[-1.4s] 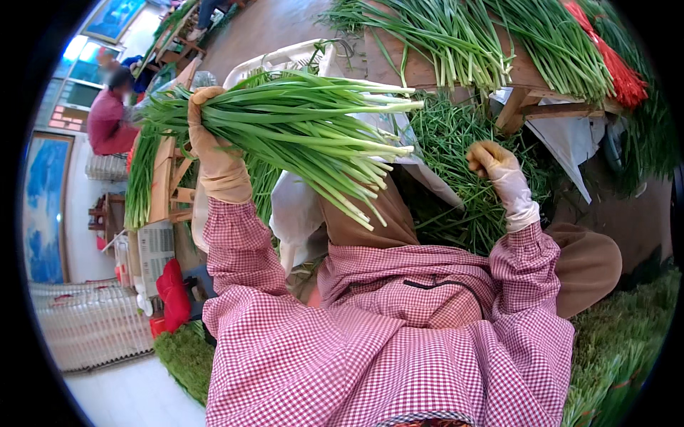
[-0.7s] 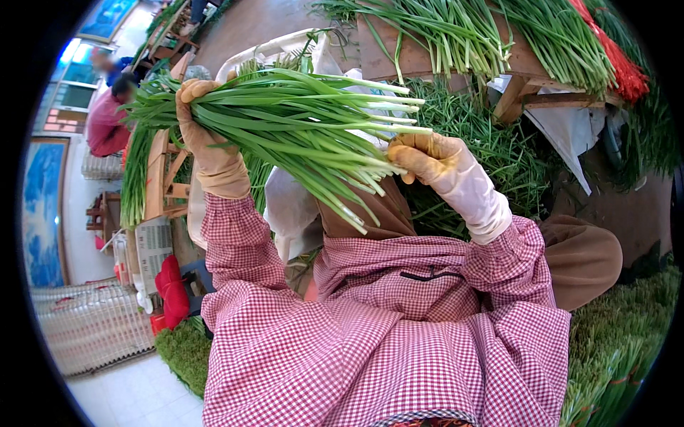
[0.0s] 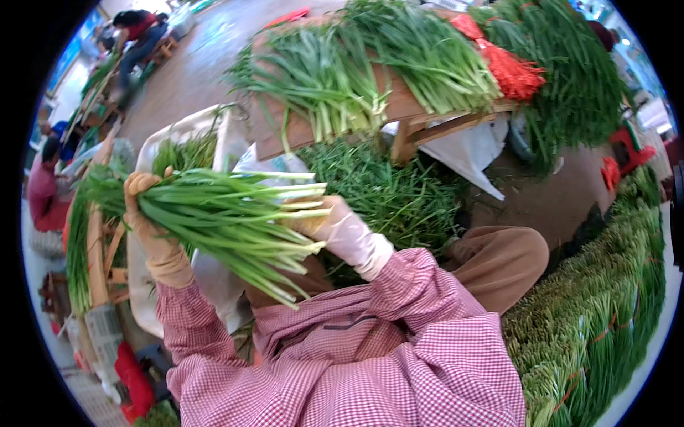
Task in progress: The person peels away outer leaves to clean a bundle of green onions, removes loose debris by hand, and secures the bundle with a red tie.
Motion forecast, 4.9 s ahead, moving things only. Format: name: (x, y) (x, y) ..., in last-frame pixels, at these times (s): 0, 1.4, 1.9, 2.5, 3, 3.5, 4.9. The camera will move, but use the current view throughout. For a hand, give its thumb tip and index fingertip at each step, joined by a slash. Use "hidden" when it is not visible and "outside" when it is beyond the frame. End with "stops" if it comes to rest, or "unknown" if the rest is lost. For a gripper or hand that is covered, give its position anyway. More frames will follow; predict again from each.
small bundle of green onions: (208, 208) (305, 193) (289, 196) (218, 224) (225, 219) (210, 215) (234, 238)
left hand: (130, 186)/(134, 185) (286, 119)/(304, 114) (244, 95)/(253, 101) (164, 154)/(168, 157) (160, 140)/(166, 134) (153, 152)/(160, 140) (283, 253)/(307, 212)
right hand: (286, 224)/(281, 208) (351, 261)/(307, 249) (333, 250)/(286, 242) (277, 301)/(257, 294) (277, 291)/(267, 278) (264, 308)/(258, 268) (304, 268)/(317, 281)

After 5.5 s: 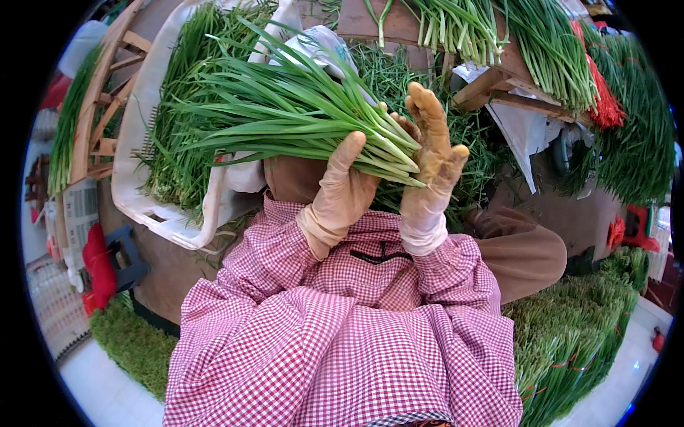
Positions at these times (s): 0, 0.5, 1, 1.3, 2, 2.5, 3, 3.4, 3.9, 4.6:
small bundle of green onions: (305, 117) (305, 114) (301, 110) (302, 113) (299, 112) (295, 116) (291, 105) (286, 103) (285, 103) (275, 107)
left hand: (357, 133)/(372, 103) (349, 118)/(379, 97) (349, 112)/(379, 95) (351, 112)/(378, 95) (350, 116)/(377, 100) (354, 124)/(374, 107) (349, 134)/(374, 110) (360, 126)/(367, 104) (355, 123)/(373, 108) (285, 131)/(339, 86)
right hand: (477, 157)/(425, 94) (481, 135)/(441, 104) (421, 168)/(430, 149) (422, 174)/(434, 164) (399, 173)/(415, 160) (417, 159)/(431, 135) (382, 156)/(392, 155) (389, 176)/(409, 143) (370, 170)/(387, 115) (404, 186)/(408, 155)

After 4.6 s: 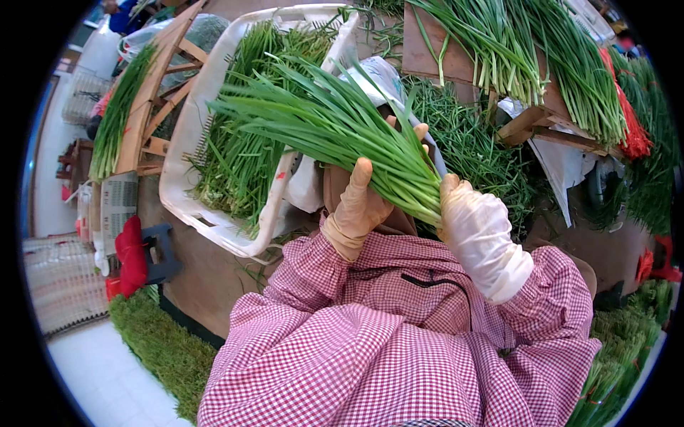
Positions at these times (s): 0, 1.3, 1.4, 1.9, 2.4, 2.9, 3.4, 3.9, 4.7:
small bundle of green onions: (342, 133) (334, 108) (332, 105) (368, 122) (341, 109) (332, 83) (312, 82) (316, 89) (284, 91)
left hand: (359, 158)/(401, 120) (371, 123)/(384, 100) (367, 123)/(384, 97) (388, 125)/(397, 98) (319, 74)/(330, 55) (301, 45)/(317, 25) (273, 49)/(285, 43) (273, 55)/(287, 54) (242, 69)/(250, 58)
right hand: (453, 215)/(458, 187) (392, 170)/(417, 126) (394, 159)/(410, 136) (402, 144)/(400, 149) (443, 163)/(436, 186) (475, 130)/(478, 104) (459, 152)/(456, 135) (426, 151)/(435, 135) (515, 197)/(521, 198)

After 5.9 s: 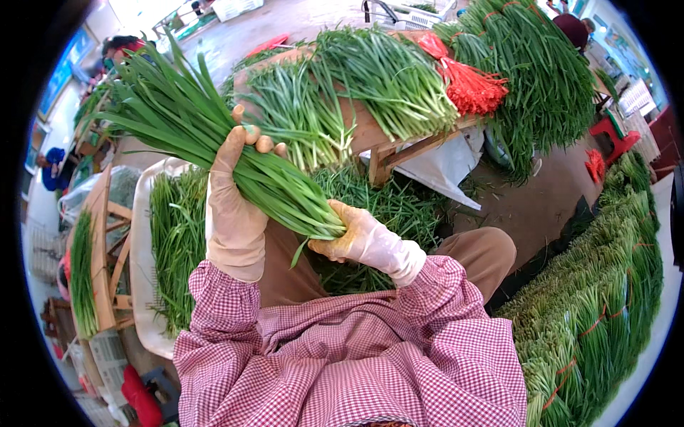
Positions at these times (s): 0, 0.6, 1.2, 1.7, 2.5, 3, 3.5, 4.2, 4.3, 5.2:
small bundle of green onions: (230, 149) (409, 32) (414, 77) (410, 71) (395, 77) (405, 76) (398, 68) hidden hidden hidden
large pile of green onions: (390, 80) (390, 80) (390, 80) (390, 80) (390, 80) (390, 80) (390, 80) (390, 80) (390, 80) (381, 66)
left hand: (237, 133)/(243, 110) (402, 1)/(408, 6) (395, 31)/(378, 37) (432, 65)/(444, 46) (420, 84)/(433, 78) (380, 47)/(396, 41) (334, 123)/(334, 119) (409, 91)/(418, 64) (421, 88)/(431, 63) (412, 91)/(422, 98)
right hand: (314, 244)/(311, 220) (434, 94)/(451, 84) (420, 128)/(447, 112) (421, 119)/(449, 107) (398, 108)/(429, 73) (400, 121)/(424, 81) (403, 122)/(427, 80) (396, 122)/(422, 82) (396, 122)/(422, 82) (422, 116)/(430, 122)

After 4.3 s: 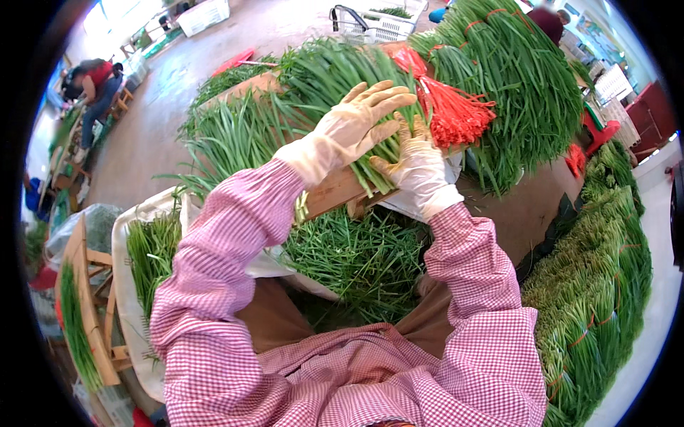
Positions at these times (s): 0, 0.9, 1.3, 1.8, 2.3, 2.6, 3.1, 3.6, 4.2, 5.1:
large pile of green onions: (344, 80) (360, 99) (369, 98) (360, 107) (353, 114) (358, 109) (355, 110) (356, 114) (348, 115) (348, 113)
left hand: (403, 132)/(413, 99) (391, 130)/(402, 134) (389, 131)/(402, 133) (397, 121)/(409, 108) (337, 123)/(306, 119) (340, 116)/(311, 124) (327, 127)/(347, 128) (339, 121)/(326, 126) (330, 129)/(337, 127) (353, 120)/(323, 121)
right hand: (374, 162)/(401, 113) (403, 155)/(411, 156) (448, 120)/(438, 119) (415, 107)/(418, 114) (391, 109)/(423, 104) (371, 118)/(403, 107) (351, 133)/(373, 120) (386, 107)/(406, 105) (362, 114)/(369, 121) (359, 115)/(371, 117)

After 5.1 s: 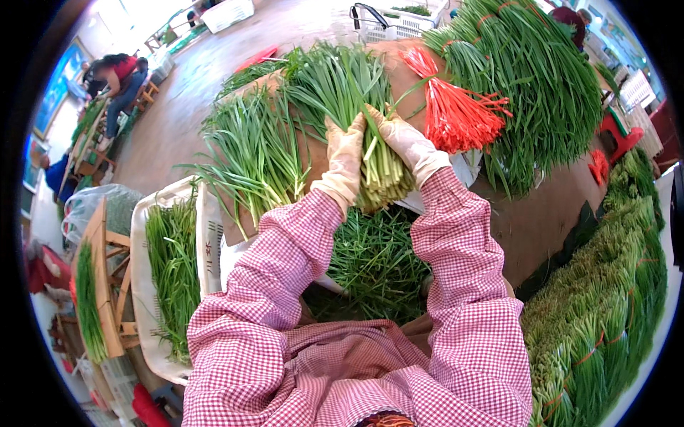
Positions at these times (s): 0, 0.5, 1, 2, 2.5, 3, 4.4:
large pile of green onions: (355, 107) (362, 111) (358, 108) (341, 107) (353, 104) (353, 113) (354, 103)
left hand: (361, 114)/(334, 115) (349, 118)/(325, 121) (341, 115)/(319, 123) (393, 139)/(407, 130) (406, 146)/(421, 118) (401, 152)/(417, 144) (433, 124)/(427, 111)
right hand: (365, 109)/(382, 112) (403, 103)/(392, 126) (410, 137)/(427, 147) (396, 168)/(405, 164) (402, 114)/(396, 111) (465, 127)/(452, 126) (428, 123)/(432, 115)

